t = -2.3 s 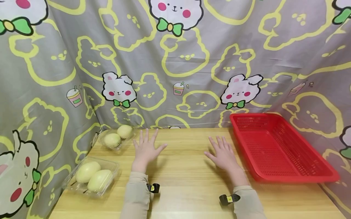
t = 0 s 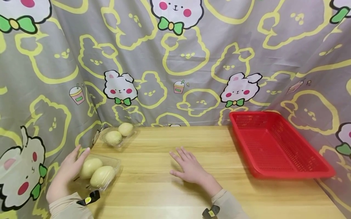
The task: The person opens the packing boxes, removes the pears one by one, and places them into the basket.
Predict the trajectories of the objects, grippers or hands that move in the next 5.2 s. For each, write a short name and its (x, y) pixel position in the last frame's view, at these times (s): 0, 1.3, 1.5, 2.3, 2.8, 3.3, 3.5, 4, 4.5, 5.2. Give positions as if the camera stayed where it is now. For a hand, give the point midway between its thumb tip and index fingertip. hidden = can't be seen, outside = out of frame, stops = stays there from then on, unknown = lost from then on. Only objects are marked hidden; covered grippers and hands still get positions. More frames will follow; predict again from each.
clear plastic clamshell box with two pears: (97, 173) (97, 173) (97, 173) (105, 168) (113, 165) (120, 162) (122, 162) (130, 162) (142, 157) (163, 150)
left hand: (80, 147) (77, 156) (77, 157) (79, 154) (88, 151) (97, 150) (99, 150) (109, 148) (121, 148) (146, 149)
right hand: (170, 163) (128, 179) (125, 180) (123, 175) (130, 170) (136, 167) (138, 167) (147, 163) (161, 157) (178, 149)

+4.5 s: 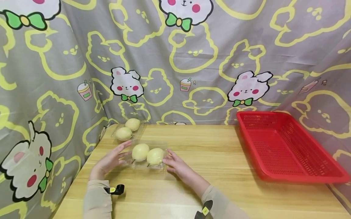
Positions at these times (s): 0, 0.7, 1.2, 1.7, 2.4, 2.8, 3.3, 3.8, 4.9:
clear plastic clamshell box with two pears: (148, 155) (168, 148) (174, 146) (182, 145) (187, 144) (189, 144) (195, 143) stops
left hand: (126, 144) (151, 147) (159, 146) (167, 144) (173, 138) (170, 139) (178, 139) (179, 139) (178, 146)
right hand: (165, 155) (183, 148) (190, 145) (198, 141) (205, 139) (207, 139) (213, 139) (215, 138) (211, 132)

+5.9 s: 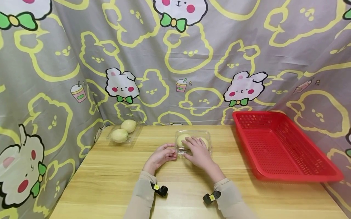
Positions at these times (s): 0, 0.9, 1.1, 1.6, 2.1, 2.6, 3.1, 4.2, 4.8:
right hand: (182, 148) (183, 150) (183, 150) (186, 151) (186, 150) (186, 149) (186, 147) (188, 144) (187, 148)

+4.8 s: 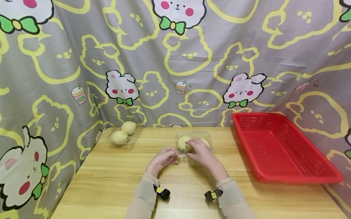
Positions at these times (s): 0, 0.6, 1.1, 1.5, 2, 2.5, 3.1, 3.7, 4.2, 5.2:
left hand: (178, 155) (178, 154) (175, 154) (174, 154) (172, 154) (170, 148) (189, 149) (198, 154) (197, 154) (193, 155)
right hand: (187, 150) (191, 148) (202, 144) (206, 141) (209, 142) (209, 146) (208, 149) (209, 152) (207, 153) (205, 154)

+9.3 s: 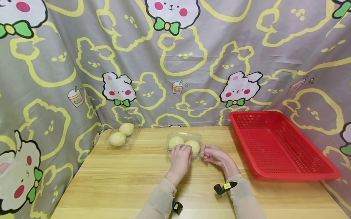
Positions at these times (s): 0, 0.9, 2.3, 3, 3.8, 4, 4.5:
left hand: (191, 154) (190, 149) (186, 148) (176, 145) (169, 140) (167, 139) (166, 135)

